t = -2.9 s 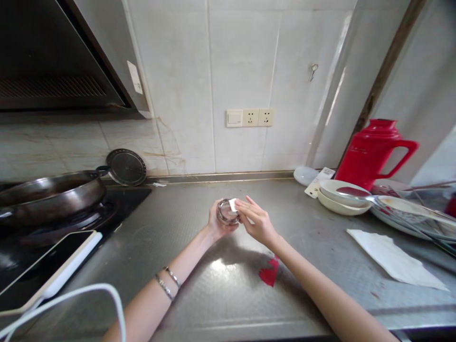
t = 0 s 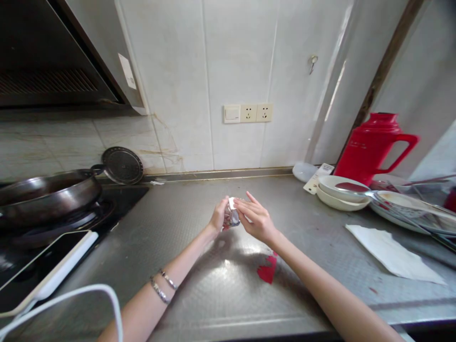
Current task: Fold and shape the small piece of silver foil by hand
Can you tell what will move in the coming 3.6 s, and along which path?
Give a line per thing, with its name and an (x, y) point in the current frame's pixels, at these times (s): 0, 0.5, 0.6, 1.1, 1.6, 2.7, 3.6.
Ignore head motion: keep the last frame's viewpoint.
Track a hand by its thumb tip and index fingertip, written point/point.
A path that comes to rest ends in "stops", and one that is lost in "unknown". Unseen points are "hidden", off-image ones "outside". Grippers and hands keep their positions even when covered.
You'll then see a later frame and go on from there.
small clear faceted glass: (232, 214) (230, 208) (230, 208) (223, 206) (220, 203) (226, 209) (225, 209)
small folded white tissue: (232, 203) (229, 210) (228, 211) (225, 211) (230, 205) (224, 203) (227, 200)
left hand: (229, 197)/(235, 211) (224, 196)/(230, 211) (223, 195)/(230, 211) (217, 196)/(227, 201) (215, 197)/(230, 197) (223, 199)/(233, 202) (221, 201)/(233, 201)
right hand: (240, 212)/(229, 206) (234, 224)/(224, 221) (233, 226)/(223, 222) (232, 227)/(225, 223) (237, 217)/(227, 213) (226, 223)/(218, 207) (228, 221)/(222, 202)

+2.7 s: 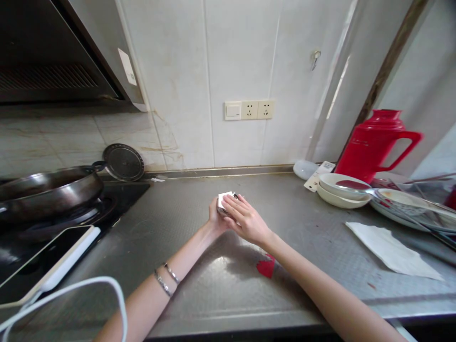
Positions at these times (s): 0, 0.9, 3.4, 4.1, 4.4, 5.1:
small folded white tissue: (224, 199) (228, 196) (222, 207) (231, 199) (245, 194) (244, 199)
left hand: (224, 196)/(234, 198) (222, 198)/(234, 198) (215, 195)/(225, 198) (220, 195)/(233, 199) (220, 193)/(236, 202) (227, 195)/(243, 205)
right hand: (227, 219)/(219, 203) (228, 217)/(223, 198) (227, 227)/(217, 214) (238, 211)/(229, 206) (253, 190)/(247, 198) (246, 196)/(241, 195)

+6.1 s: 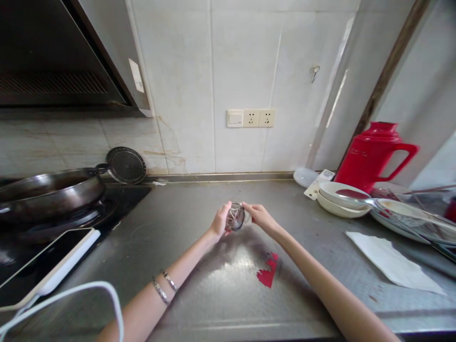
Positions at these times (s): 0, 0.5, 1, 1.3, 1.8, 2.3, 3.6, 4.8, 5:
small clear faceted glass: (235, 217) (238, 215) (244, 222) (244, 221) (242, 215) (245, 221) (244, 218) (240, 213) (244, 214)
small folded white tissue: (247, 215) (243, 203) (246, 205) (248, 206) (252, 207) hidden hidden (249, 205) (251, 204)
left hand: (231, 201)/(236, 220) (246, 221)/(238, 200) (250, 235)/(246, 207) (250, 239)/(246, 204) (252, 234)/(240, 202) (254, 241)/(249, 209) (251, 235)/(242, 206) (248, 224)/(238, 207) (250, 222)/(242, 208)
right hand: (242, 204)/(243, 216) (245, 204)/(248, 205) (241, 208)/(241, 212) (242, 208)/(239, 210) (250, 203)/(241, 202) (245, 203)/(237, 201) (249, 199)/(238, 205) (253, 197)/(240, 201) (253, 199)/(239, 202)

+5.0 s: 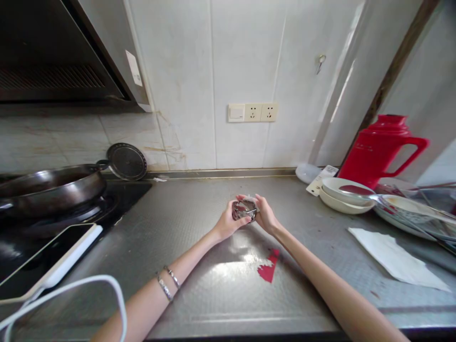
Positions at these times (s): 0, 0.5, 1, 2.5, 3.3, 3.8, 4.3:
small clear faceted glass: (244, 210) (240, 205) (244, 203) (245, 207) (239, 209) (243, 209) (236, 205)
left hand: (251, 218)/(243, 204) (249, 216)/(234, 196) (246, 215)/(236, 194) (249, 222)/(241, 198) (248, 223)/(233, 197) (249, 228)/(241, 199) (248, 217)/(230, 196)
right hand: (254, 195)/(240, 197) (249, 194)/(235, 196) (255, 192)/(247, 194) (253, 194)/(246, 198) (247, 198)/(240, 200) (251, 194)/(239, 199) (245, 199)/(236, 198)

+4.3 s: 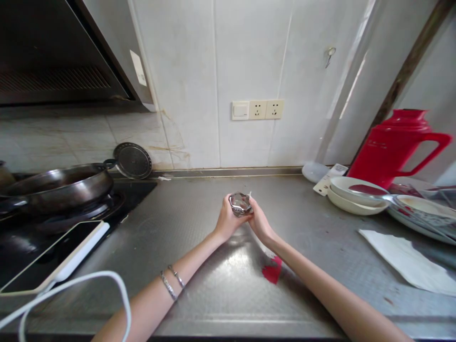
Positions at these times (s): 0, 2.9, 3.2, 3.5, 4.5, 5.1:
left hand: (252, 216)/(234, 195) (248, 213)/(235, 190) (254, 221)/(239, 193) (253, 219)/(239, 197) (252, 223)/(243, 195) (249, 213)/(229, 193)
right hand: (249, 198)/(240, 197) (254, 193)/(243, 193) (256, 190)/(244, 195) (252, 194)/(240, 197) (256, 192)/(241, 199) (250, 196)/(239, 200)

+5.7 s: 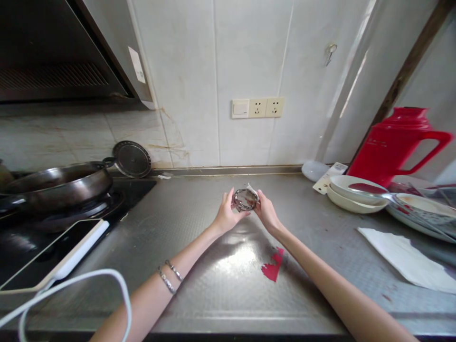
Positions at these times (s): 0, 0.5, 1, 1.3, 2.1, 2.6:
small clear faceted glass: (245, 199) (240, 202) (225, 192) (228, 194) (243, 209) (248, 204)
small folded white tissue: (253, 191) (248, 194) (243, 200) (238, 217) stops
left hand: (250, 214)/(236, 188) (250, 215)/(236, 191) (236, 198)/(219, 185) (238, 201)/(224, 185) (246, 223)/(240, 196) (252, 223)/(250, 198)
right hand: (257, 190)/(247, 192) (251, 195)/(246, 206) (245, 199)/(242, 206) (242, 213)/(239, 211) (243, 222)/(241, 204) (251, 221)/(248, 198)

